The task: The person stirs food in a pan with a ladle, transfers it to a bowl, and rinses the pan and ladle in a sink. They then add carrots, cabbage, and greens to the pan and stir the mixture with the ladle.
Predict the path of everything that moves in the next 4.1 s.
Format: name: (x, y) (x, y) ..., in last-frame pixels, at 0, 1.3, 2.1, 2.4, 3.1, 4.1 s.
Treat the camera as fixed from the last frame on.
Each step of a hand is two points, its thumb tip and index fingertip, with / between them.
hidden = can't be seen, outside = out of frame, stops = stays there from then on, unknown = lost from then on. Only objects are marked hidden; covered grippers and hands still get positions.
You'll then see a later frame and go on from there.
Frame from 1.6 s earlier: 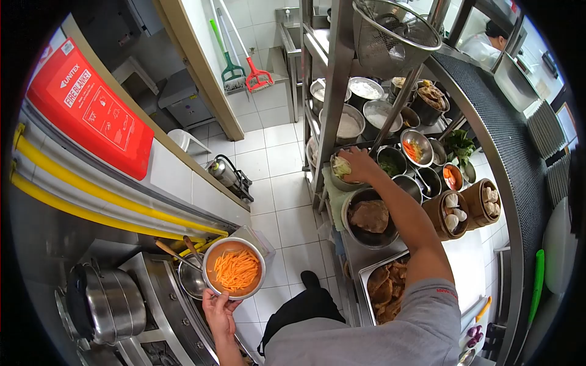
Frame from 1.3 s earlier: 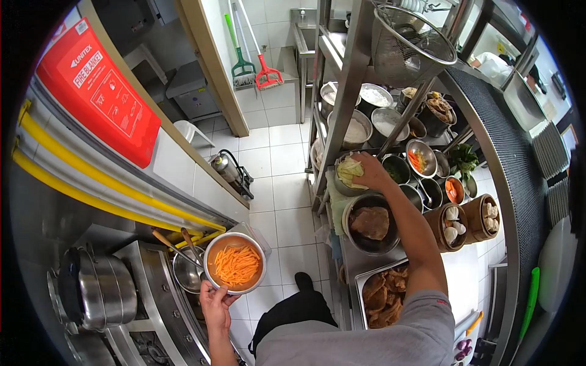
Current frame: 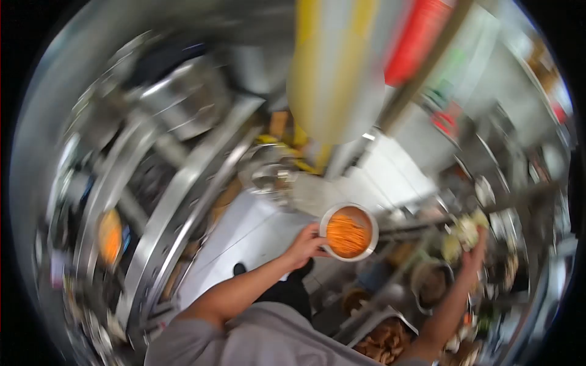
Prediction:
steel bowl of shredded carrots: (349, 232) (118, 317) (230, 222) (310, 201) (332, 193) (153, 287)
handful of chopped cabbage: (468, 230) (106, 233) stops
handful of chopped cabbage: hidden hidden hidden (452, 239) (466, 245) (98, 233)
left hand: (331, 239)/(332, 229) (119, 335)/(117, 336) (205, 235)/(203, 225) (280, 209)/(277, 198) (304, 197)/(302, 188) (145, 299)/(143, 300)
right hand: (480, 228)/(474, 223) (95, 218)/(95, 215) (454, 240)/(455, 234) (444, 252)/(449, 235) (468, 248)/(468, 245) (97, 234)/(100, 229)

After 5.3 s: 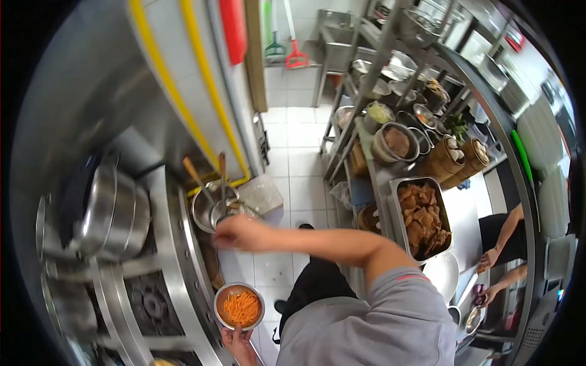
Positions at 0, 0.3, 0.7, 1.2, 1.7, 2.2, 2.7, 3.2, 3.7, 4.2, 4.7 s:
steel bowl of shredded carrots: (239, 307) (273, 190) (365, 108) (383, 110) stops
handful of sliced greens: hidden hidden hidden (404, 126) (402, 127) (408, 123) (387, 92) outside outside stops
left hand: (237, 326)/(230, 326) (263, 211)/(254, 210) (354, 109)/(349, 109) (373, 107)/(369, 108) (369, 108)/(363, 111) (286, 178)/(281, 179) (267, 268)/(262, 265) outside outside outside outside
right hand: (221, 244)/(219, 239) (405, 103)/(403, 101) (404, 127)/(403, 122) (406, 125)/(404, 122) (403, 126)/(402, 122) (409, 119)/(409, 118) (391, 92)/(389, 88) outside outside outside (196, 214)/(194, 211)

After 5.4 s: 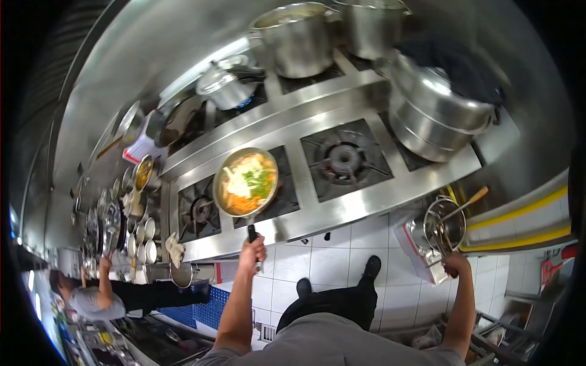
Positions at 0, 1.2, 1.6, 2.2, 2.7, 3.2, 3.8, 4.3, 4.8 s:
frying pan with black handle: (246, 182) (237, 193) (240, 194) (238, 181) (241, 188) (240, 187) (242, 182) (235, 182) (235, 182)
steel ladle with wooden handle: (446, 249) (338, 257) (288, 203) (285, 208) (285, 211) (296, 227) (298, 215) (264, 177) (156, 179)
left hand: (262, 238)/(258, 241) (230, 254)/(228, 255) (233, 250)/(236, 253) (237, 236)/(236, 238) (242, 244)/(243, 247) (241, 242)/(243, 248) (244, 235)/(246, 242) (219, 250)/(234, 250) (212, 328)/(214, 331)
right hand: (444, 263)/(444, 263) (295, 296)/(303, 291) (273, 228)/(279, 222) (262, 217)/(264, 222) (263, 232)/(269, 223) (282, 255)/(287, 242) (293, 237)/(299, 232) (236, 214)/(241, 215) (142, 188)/(146, 189)

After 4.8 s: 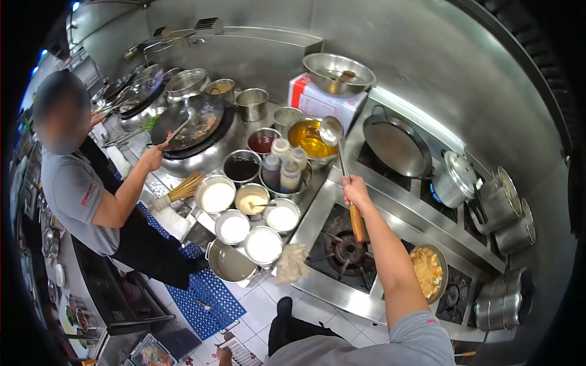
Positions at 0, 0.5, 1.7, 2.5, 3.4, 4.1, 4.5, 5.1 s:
steel ladle with wooden handle: (347, 178) (328, 167) (444, 328) (438, 323) (439, 319) (444, 325) (446, 319) (434, 329)
left hand: (228, 344)/(225, 345) (237, 335)/(237, 336) (417, 326)/(412, 331) (414, 323)/(409, 324) (413, 320)/(405, 322) (414, 317)/(408, 320) (414, 323)/(408, 324) (415, 328)/(410, 328)
right hand: (344, 178)/(344, 184) (323, 164)/(320, 168) (442, 336)/(437, 334) (436, 325)/(434, 324) (437, 329)/(441, 324) (445, 329)/(435, 329) (442, 325)/(442, 325) (431, 332)/(428, 334)

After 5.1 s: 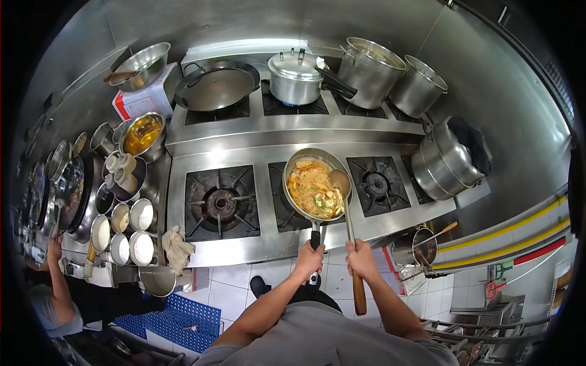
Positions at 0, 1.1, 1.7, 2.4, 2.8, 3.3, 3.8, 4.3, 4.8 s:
steel ladle with wooden handle: (351, 236) (344, 226) (358, 230) (352, 222) (365, 224) (354, 241) (361, 232) (360, 231) (350, 226)
left hand: (324, 246)/(319, 249) (315, 241)/(311, 247) (329, 242)/(324, 246) (316, 243)/(311, 247) (320, 241)/(315, 246) (323, 243)/(317, 246) (302, 236)/(306, 241) (308, 233)/(306, 242) (313, 234)/(309, 243)
right hand: (347, 242)/(348, 245) (348, 245)/(353, 232) (356, 240)/(361, 238) (349, 223)/(344, 228) (365, 233)/(370, 230) (356, 240)/(346, 246) (359, 236)/(355, 240) (367, 247)/(367, 232) (359, 244)/(361, 231)

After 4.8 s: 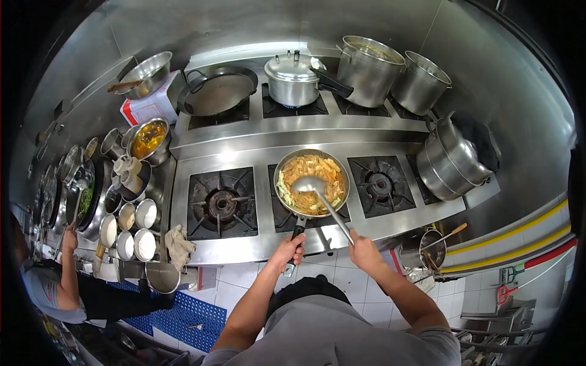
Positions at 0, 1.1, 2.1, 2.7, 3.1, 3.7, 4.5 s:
frying pan with black handle: (311, 184) (309, 182) (310, 184) (311, 181) (313, 184) (327, 182) hidden
steel ladle with wooden handle: (344, 227) (349, 227) (391, 203) (341, 225) (342, 234) (443, 275) (481, 290)
left hand: (305, 234)/(301, 243) (316, 235)/(312, 244) (311, 236)/(310, 246) (317, 234)/(313, 246) (306, 230)/(317, 246) (324, 286)/(316, 292) (383, 272)/(384, 270)
right hand: (354, 245)/(356, 232) (350, 246)/(352, 238) (399, 215)/(399, 204) (341, 245)/(344, 239) (332, 255)/(335, 252) (424, 279)/(425, 279) (488, 327)/(489, 326)

